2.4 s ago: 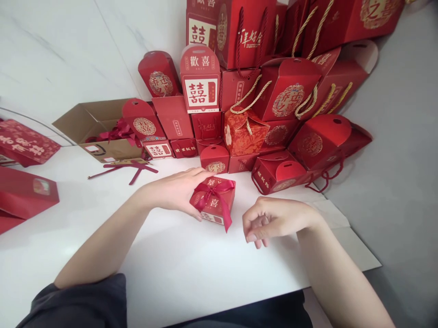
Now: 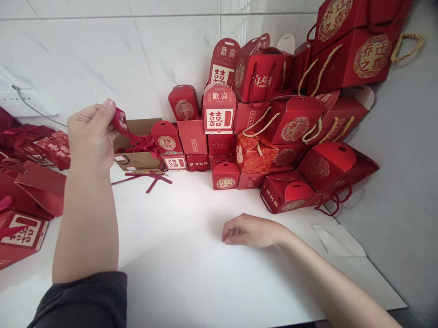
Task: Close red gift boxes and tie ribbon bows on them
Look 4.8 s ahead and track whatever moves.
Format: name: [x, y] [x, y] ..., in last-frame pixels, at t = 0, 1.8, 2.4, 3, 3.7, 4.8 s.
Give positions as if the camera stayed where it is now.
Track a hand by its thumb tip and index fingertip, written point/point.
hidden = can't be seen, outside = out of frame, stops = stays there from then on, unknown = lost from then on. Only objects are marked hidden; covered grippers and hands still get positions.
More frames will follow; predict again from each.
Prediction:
small red gift box with gold emblem: [225, 176] [228, 176] [227, 176] [220, 210] [220, 210] [217, 213]
red satin ribbon: [123, 127] [349, 213] [303, 204] [293, 221] [291, 218] [292, 222]
left hand: [118, 106]/[123, 117] [223, 173]/[219, 166] [222, 175]/[220, 164] [209, 189]/[215, 199] [221, 195]/[225, 197] [223, 200]/[227, 201]
right hand: [228, 243]/[225, 245] [428, 107]/[412, 112] [310, 150]/[305, 174] [253, 194]/[268, 205] [245, 187]/[257, 198] [243, 197]/[253, 207]

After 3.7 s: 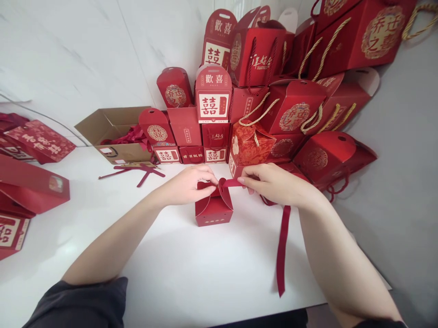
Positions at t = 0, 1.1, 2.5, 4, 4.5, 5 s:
red satin ribbon: [287, 210] [288, 214] [272, 208] [241, 224] [239, 209] [215, 199]
left hand: [214, 188]/[219, 190] [217, 193]/[221, 195] [213, 210]/[212, 186] unknown
right hand: [240, 180]/[252, 191] [237, 190]/[248, 200] [224, 177]/[225, 188] [240, 207]/[256, 214] [237, 217]/[242, 209] [242, 200]/[233, 198]

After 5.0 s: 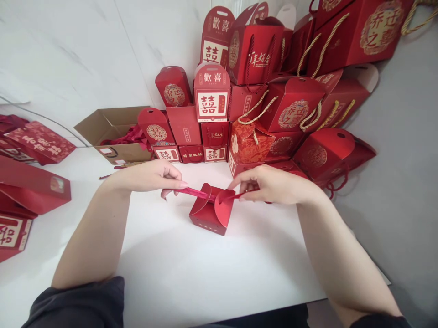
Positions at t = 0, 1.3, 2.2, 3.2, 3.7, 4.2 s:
small red gift box with gold emblem: [213, 210] [224, 205] [222, 205] [226, 207] stops
red satin ribbon: [216, 198] [224, 179] [224, 177] [248, 154] [260, 147] [264, 145]
left hand: [186, 188]/[177, 197] [223, 137]/[214, 123] [236, 154]/[235, 140] [227, 199]/[232, 199] stops
right hand: [242, 198]/[233, 196] [279, 114]/[267, 97] [243, 148]/[238, 112] [269, 123]/[273, 85] [287, 113]/[305, 58] [291, 127]/[321, 45]

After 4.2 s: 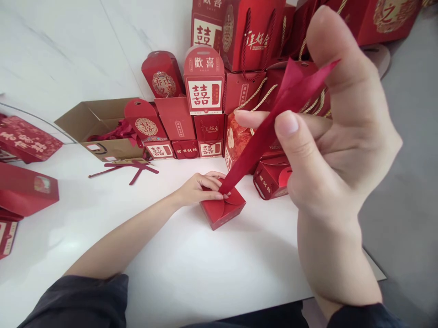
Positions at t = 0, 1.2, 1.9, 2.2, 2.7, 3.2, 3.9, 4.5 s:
red satin ribbon: [260, 141] [222, 186] [231, 192] [233, 192] [223, 191] [199, 207] [225, 200] [233, 206]

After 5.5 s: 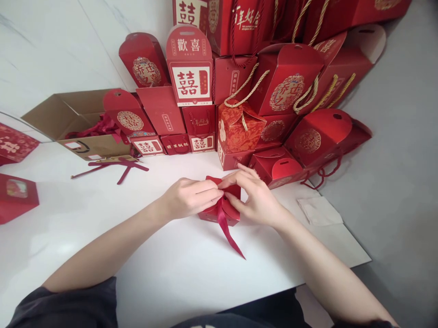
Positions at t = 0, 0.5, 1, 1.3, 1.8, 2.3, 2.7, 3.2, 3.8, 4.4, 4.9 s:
red satin ribbon: [221, 208] [223, 204] [223, 192] [234, 187] [231, 196] [228, 195] [222, 194] [221, 193] [217, 198] [215, 194] [214, 194]
left hand: [218, 195]/[221, 195] [220, 194]/[219, 194] [218, 196]/[221, 195] [216, 197]/[220, 196] [213, 196]/[221, 197] [215, 197]/[220, 194] [213, 192]/[202, 195] [209, 193]/[195, 194] [186, 211]/[184, 209] [218, 190]/[218, 194] [216, 198]/[223, 188]
right hand: [232, 194]/[225, 192] [233, 193]/[228, 187] [234, 188]/[226, 183] [276, 168]/[268, 158] [242, 179]/[245, 193] [233, 192]/[240, 204] [236, 192]/[246, 204] [240, 191]/[246, 203] [238, 195]/[248, 203] [234, 196]/[243, 202] [233, 196]/[242, 203]

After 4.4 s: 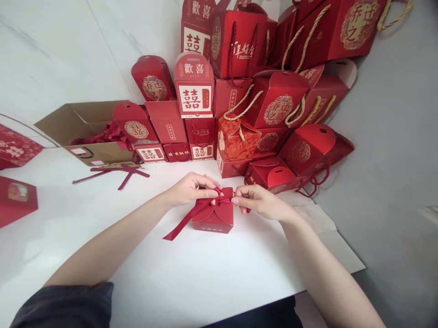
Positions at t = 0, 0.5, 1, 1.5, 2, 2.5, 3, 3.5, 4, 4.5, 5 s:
left hand: [218, 195]/[218, 199] [216, 203]/[222, 193] [215, 206]/[221, 193] [216, 208]/[221, 196] [218, 201]/[218, 196] [217, 198]/[212, 194] [217, 193]/[214, 193] [214, 202]/[217, 197] [212, 197]/[215, 200] stops
right hand: [233, 201]/[241, 207] [232, 201]/[241, 209] [245, 204]/[242, 206] [220, 200]/[209, 189] [224, 192]/[220, 188] [218, 197]/[219, 198] [224, 200]/[218, 205] [222, 203]/[219, 203] [224, 200]/[221, 201] [221, 198]/[220, 198] [227, 188]/[222, 191]

